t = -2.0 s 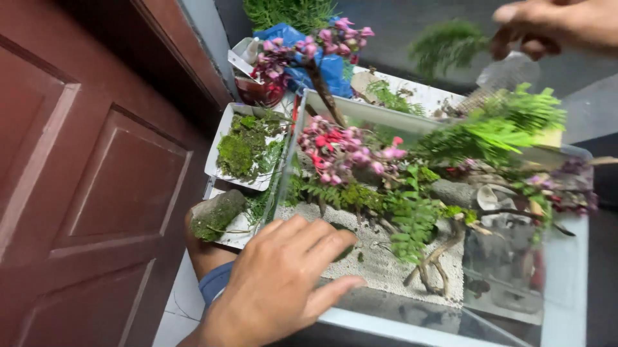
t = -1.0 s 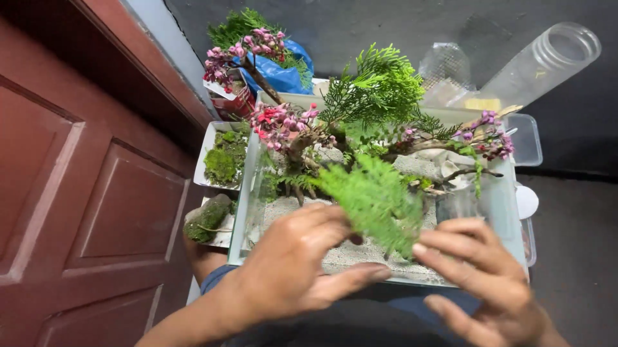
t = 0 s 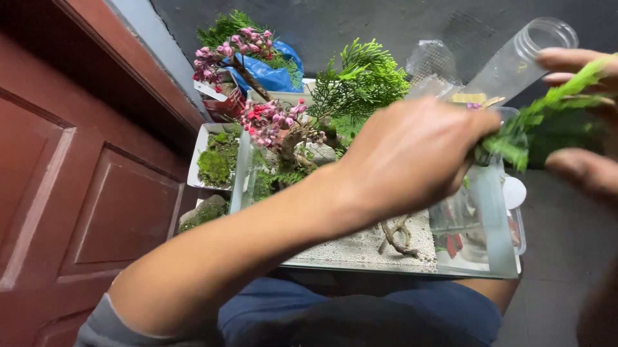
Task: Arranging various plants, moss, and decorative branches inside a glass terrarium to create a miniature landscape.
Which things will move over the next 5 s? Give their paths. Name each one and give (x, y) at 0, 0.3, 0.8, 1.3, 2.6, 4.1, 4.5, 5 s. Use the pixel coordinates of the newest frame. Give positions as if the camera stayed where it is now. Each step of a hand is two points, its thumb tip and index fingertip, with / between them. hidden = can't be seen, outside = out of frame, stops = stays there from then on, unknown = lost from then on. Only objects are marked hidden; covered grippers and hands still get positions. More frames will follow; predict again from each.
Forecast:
light green cypress sprig: (546, 116) (558, 56) (562, 55) (566, 59) (524, 72) (515, 76) (511, 78) (503, 84)
left hand: (451, 146)/(471, 145) (485, 73)/(526, 51) (504, 64)/(521, 42) (511, 65)/(528, 44) (430, 181)/(426, 181) (436, 181)/(420, 173) (435, 179)/(420, 168) (433, 179)/(419, 166)
right hand: (557, 166)/(572, 84) (525, 111)/(555, 33) (496, 95)/(517, 99) (505, 90)/(540, 103) (493, 100)/(508, 92) (485, 112)/(495, 104) (508, 97)/(512, 110) (514, 91)/(518, 99)

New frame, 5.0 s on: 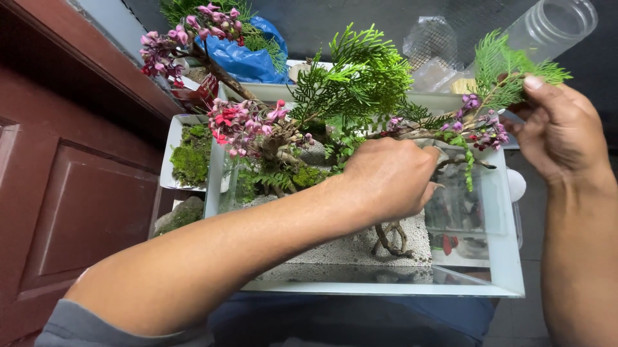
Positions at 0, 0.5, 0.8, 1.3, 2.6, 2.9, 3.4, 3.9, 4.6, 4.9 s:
light green cypress sprig: (514, 72) (513, 59) (535, 66) (538, 58) (530, 64) (525, 64) (505, 78) stops
left hand: (432, 185)/(417, 168) (430, 183)/(414, 171) (430, 182)/(413, 171) (430, 182)/(415, 170) (430, 181)/(412, 171) (429, 181)/(411, 170) (427, 180)/(409, 171) (431, 188)/(401, 183) (356, 250)/(338, 224) (325, 232)/(307, 211)
right hand: (525, 82)/(530, 90) (511, 73)/(512, 72) (524, 91)/(519, 79) (516, 81)/(517, 72) (507, 91)/(514, 82) (506, 92)/(513, 87) (540, 80)/(529, 88) (567, 66)/(546, 74) unknown

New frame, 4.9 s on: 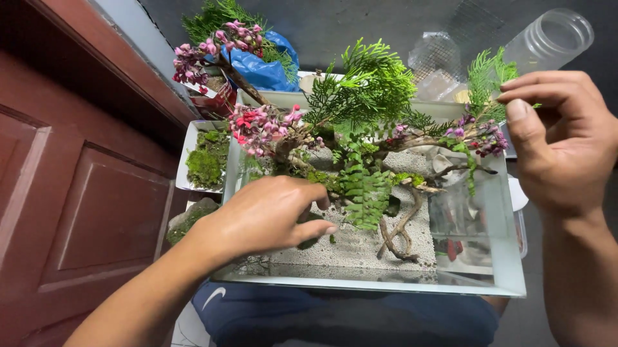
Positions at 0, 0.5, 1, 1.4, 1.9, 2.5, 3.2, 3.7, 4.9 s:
left hand: (332, 230)/(315, 211) (327, 204)/(314, 204) (318, 196)/(305, 202) (322, 205)/(303, 211) (323, 204)/(304, 209) (321, 201)/(311, 201) (319, 203)/(309, 203) (320, 201)/(308, 202) (226, 121)/(229, 121)
right hand: (517, 99)/(508, 100) (573, 81)/(572, 60) (523, 121)/(522, 110) (468, 147)/(470, 136) (453, 156)/(456, 152) (414, 216)/(403, 196) (440, 236)/(414, 240) (423, 238)/(415, 245) (414, 231)/(406, 220)

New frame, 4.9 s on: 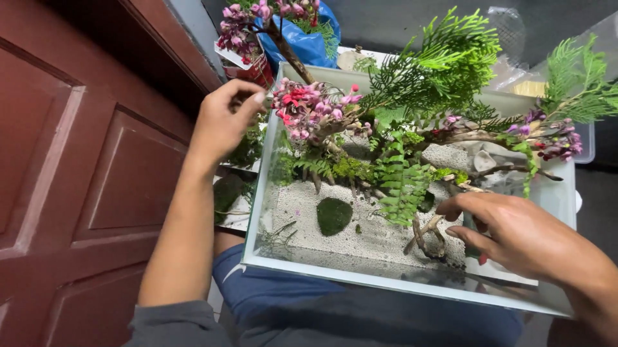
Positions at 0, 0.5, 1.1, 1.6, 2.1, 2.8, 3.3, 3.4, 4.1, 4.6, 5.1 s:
small pink flower sprig: hidden hidden hidden hidden hidden hidden (358, 68) (356, 52) outside (337, 242) (317, 225)
left hand: (262, 96)/(264, 96) (277, 56)/(275, 72) (357, 61)/(352, 68) (371, 87)/(374, 95) (380, 100)/(382, 108) (381, 73)/(383, 87) (360, 11)/(375, 21) (347, 0)/(368, 1) outside (318, 275)/(369, 236) (329, 237)/(321, 215)
right hand: (453, 232)/(444, 219) (451, 235)/(443, 219) (449, 244)/(438, 229) (445, 251)/(439, 230) (444, 249)/(436, 226) (445, 245)/(439, 222) (448, 238)/(437, 217) (449, 234)/(441, 213) (450, 227)/(444, 211) (448, 231)/(439, 214) (444, 234)/(436, 214)

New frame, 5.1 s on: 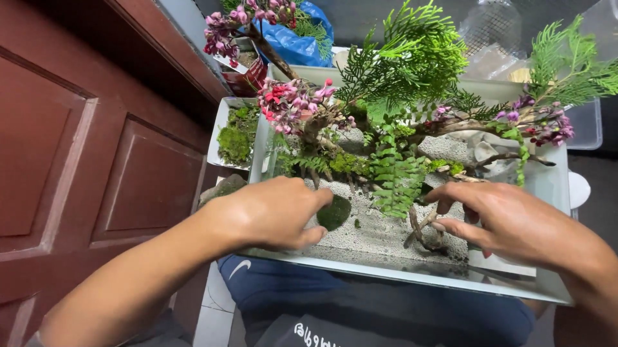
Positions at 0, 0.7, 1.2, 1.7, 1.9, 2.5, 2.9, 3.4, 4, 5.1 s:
small pink flower sprig: (313, 221) (302, 209) stops
dark begonia leaf cutting: hidden hidden hidden hidden hidden hidden hidden hidden (306, 50) outside
left hand: (320, 232)/(314, 211) (218, 100)/(222, 88) (268, 80)/(272, 71) (265, 68)/(303, 58) (314, 67)/(315, 61) (327, 106)/(331, 99) (329, 98)/(333, 95) (321, 90)/(329, 83) (300, 69)/(305, 63) outside

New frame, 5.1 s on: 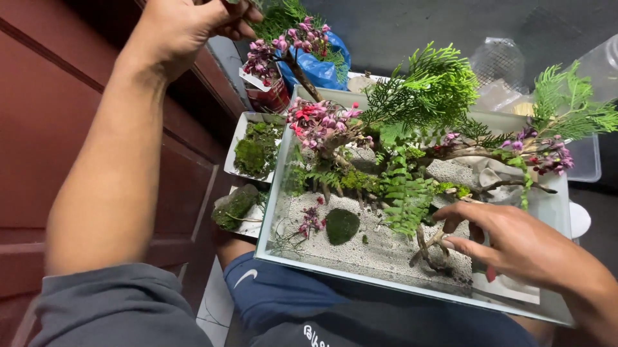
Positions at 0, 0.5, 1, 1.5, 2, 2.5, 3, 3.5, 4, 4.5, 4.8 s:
dark begonia leaf cutting: (239, 6) (199, 40) (329, 121) (367, 151) (372, 150) (361, 136) (334, 146) (346, 152) (353, 167) (361, 175) (371, 178)
left hand: (244, 3)/(252, 9) (110, 42)/(156, 20) (327, 157)/(357, 113) (365, 179)/(384, 154) (370, 173)/(383, 147) (366, 154)/(368, 137) (341, 163)/(344, 144) (347, 168)/(348, 159) (356, 179)/(362, 169) (364, 189)/(368, 180) (368, 188)/(376, 177)
right hand: (445, 242)/(436, 225) (444, 242)/(434, 222) (396, 248)/(380, 195) (370, 228)/(362, 227) (361, 247)/(360, 250) (355, 255)/(356, 251) (352, 242)/(353, 242) (309, 233)/(306, 238) (304, 243)/(292, 241) (398, 250)/(386, 226) (412, 218)/(408, 160)

